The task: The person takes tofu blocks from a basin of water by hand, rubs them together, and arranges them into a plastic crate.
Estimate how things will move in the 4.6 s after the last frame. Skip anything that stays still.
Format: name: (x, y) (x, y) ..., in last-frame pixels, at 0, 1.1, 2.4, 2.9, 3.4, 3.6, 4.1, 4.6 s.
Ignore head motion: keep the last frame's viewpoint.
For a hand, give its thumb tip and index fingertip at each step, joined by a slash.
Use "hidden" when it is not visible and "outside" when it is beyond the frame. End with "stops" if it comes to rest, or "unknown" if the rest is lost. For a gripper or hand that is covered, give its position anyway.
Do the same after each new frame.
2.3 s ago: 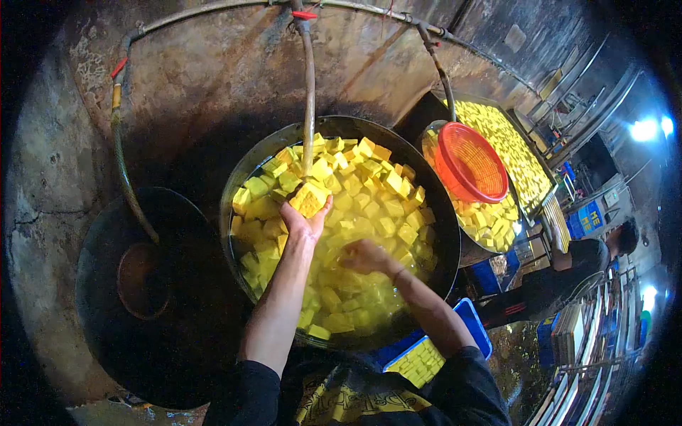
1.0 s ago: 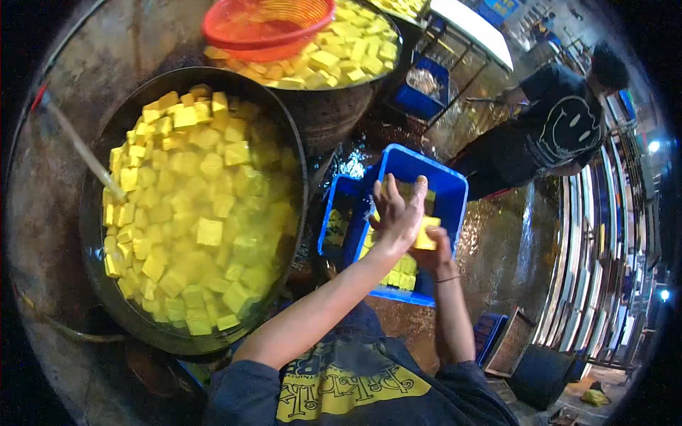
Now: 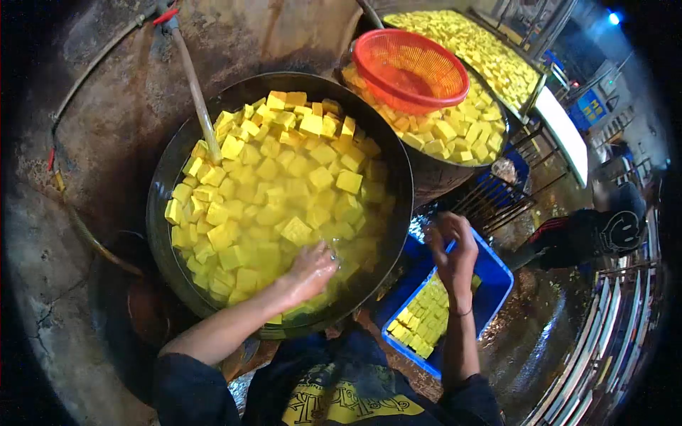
stack of yellow tofu blocks: hidden (271, 201) (212, 183) (230, 188) (263, 193) (303, 195) (465, 318) (429, 337)
left hand: (323, 271)/(332, 260) (268, 188)/(276, 183) (192, 182)/(198, 168) (212, 185)/(221, 176) (261, 174)/(269, 169) (291, 172)/(307, 164) (476, 282)/(450, 269) (462, 263)/(451, 239)
right hand: (436, 235)/(444, 220) (315, 181)/(317, 167) (298, 193)/(302, 182) (266, 210)/(275, 199) (243, 209)/(242, 181) (288, 205)/(294, 137) (467, 317)/(460, 310) (415, 329)/(428, 326)

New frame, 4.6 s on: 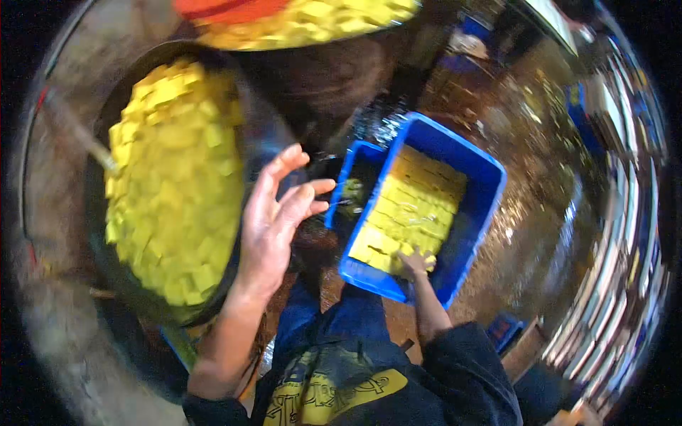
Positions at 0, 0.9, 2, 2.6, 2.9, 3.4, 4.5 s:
stack of yellow tofu blocks: hidden hidden (145, 174) (137, 163) (114, 173) (114, 192) (147, 185)
left hand: (305, 189)/(297, 151) (188, 251)/(193, 233) (140, 174)/(145, 160) (131, 161)/(130, 153) (105, 184)/(103, 165) (104, 202)/(104, 184) (133, 118)/(187, 94)
right hand: (396, 253)/(415, 246) (213, 171)/(216, 166) (138, 139)/(147, 129) (129, 169)/(130, 146) (201, 147)/(192, 143) (162, 190)/(162, 177) (85, 259)/(114, 149)

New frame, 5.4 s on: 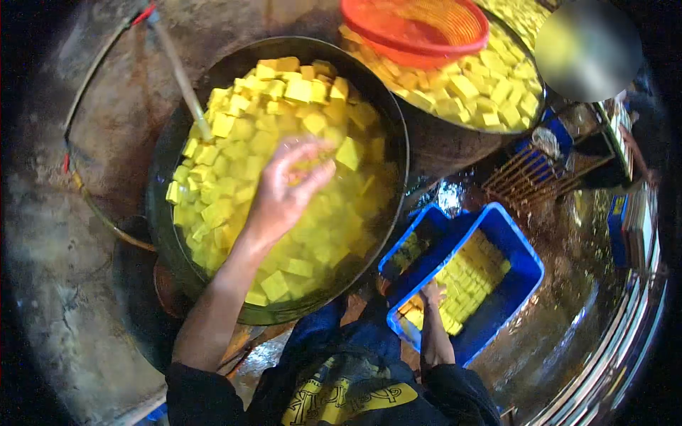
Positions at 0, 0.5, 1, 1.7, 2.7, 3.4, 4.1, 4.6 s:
stack of yellow tofu blocks: hidden hidden (290, 149) (262, 155) (201, 142) (204, 161) (303, 183) (478, 307)
left hand: (327, 172)/(323, 142) (298, 227)/(306, 214) (289, 159)/(288, 144) (262, 151)/(267, 140) (186, 144)/(192, 130) (188, 161)/(193, 150) (288, 143)/(323, 123) (486, 264)/(479, 255)
right hand: (417, 283)/(432, 274) (340, 216)/(345, 209) (333, 159)/(342, 157) (263, 133)/(268, 128) (302, 156)/(304, 143) (231, 179)/(243, 162) (268, 206)/(302, 122) (483, 301)/(475, 296)

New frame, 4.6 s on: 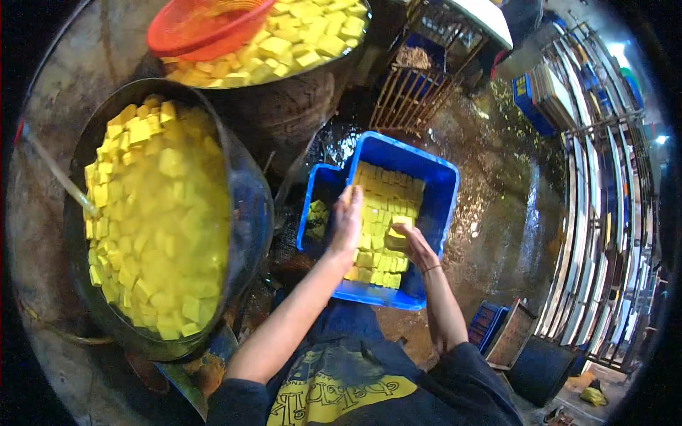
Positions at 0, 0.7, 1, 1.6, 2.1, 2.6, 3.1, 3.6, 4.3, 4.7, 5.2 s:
stack of yellow tofu blocks: (399, 233) (398, 239) (387, 248) hidden hidden hidden hidden hidden hidden hidden hidden
stack of yellow tofu blocks: hidden hidden hidden hidden hidden hidden (131, 215) (112, 217) (70, 254) (71, 269) (81, 252)
left hand: (357, 189)/(355, 184) (374, 255)/(379, 250) (366, 256)/(373, 250) (244, 273)/(247, 259) (206, 265)/(198, 243) (157, 209)/(156, 199) (135, 220)/(132, 207) (107, 213)/(114, 202) (63, 259)/(58, 249) (66, 278)/(61, 266) (75, 244)/(73, 230)
right hand: (399, 225)/(391, 225) (396, 240)/(404, 237) (385, 244)/(397, 241) (354, 224)/(359, 205) (197, 228)/(192, 225) (123, 199)/(129, 181) (135, 183)/(138, 175) (99, 219)/(108, 207) (150, 237)/(146, 231) (121, 275)/(122, 256) (79, 262)/(78, 243)

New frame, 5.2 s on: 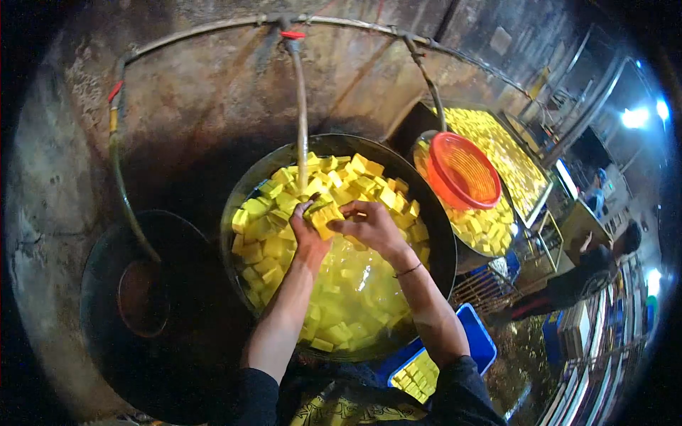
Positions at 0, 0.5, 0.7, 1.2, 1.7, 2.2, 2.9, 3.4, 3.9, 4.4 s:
stack of yellow tofu blocks: (325, 217) (438, 256) (504, 313) (420, 356) hidden hidden hidden hidden hidden hidden
stack of yellow tofu blocks: hidden hidden hidden hidden hidden hidden (332, 231) (349, 221) (346, 218) (290, 195)
left hand: (308, 200)/(320, 191) (426, 224)/(444, 230) (499, 271)/(484, 284) (493, 271)/(490, 256) (374, 311)/(381, 289) (360, 308)/(372, 301) (324, 214)/(333, 214) (337, 210)/(348, 209) (331, 209)/(343, 204) (272, 186)/(284, 178)
right hand: (341, 228)/(346, 215) (435, 262)/(442, 225) (510, 316)/(502, 290) (411, 348)/(417, 350) (445, 329)/(454, 326) (411, 273)/(406, 268) (354, 224)/(364, 220) (362, 223)/(364, 222) (367, 225)/(364, 211) (358, 243)/(356, 240)

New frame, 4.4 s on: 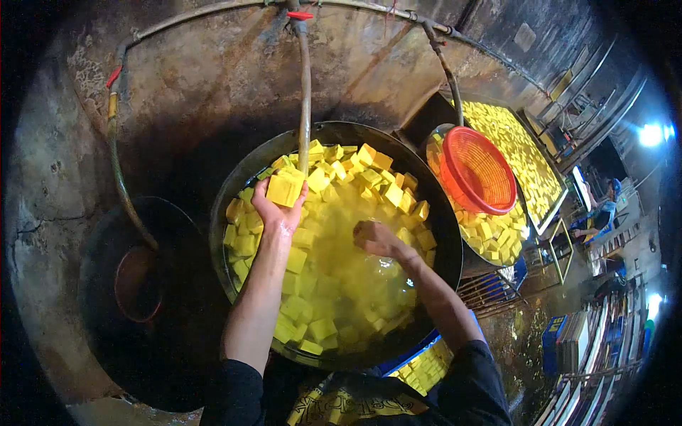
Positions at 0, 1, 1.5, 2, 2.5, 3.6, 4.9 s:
stack of yellow tofu blocks: (285, 187) (342, 222) (469, 284) (439, 373) (420, 375) hidden hidden
stack of yellow tofu blocks: hidden hidden hidden hidden hidden (319, 274) (353, 219)
left hand: (265, 178)/(279, 170) (328, 208)/(345, 203) (451, 249)/(472, 254) (479, 332)/(468, 326) (478, 289)/(467, 262) (314, 273)/(321, 275) (339, 207)/(348, 204)
right hand: (357, 242)/(355, 238) (356, 231)/(357, 220) (473, 298)/(472, 261) (441, 369)/(445, 373) (415, 372)/(425, 370) (371, 251)/(375, 248) (354, 209)/(362, 193)

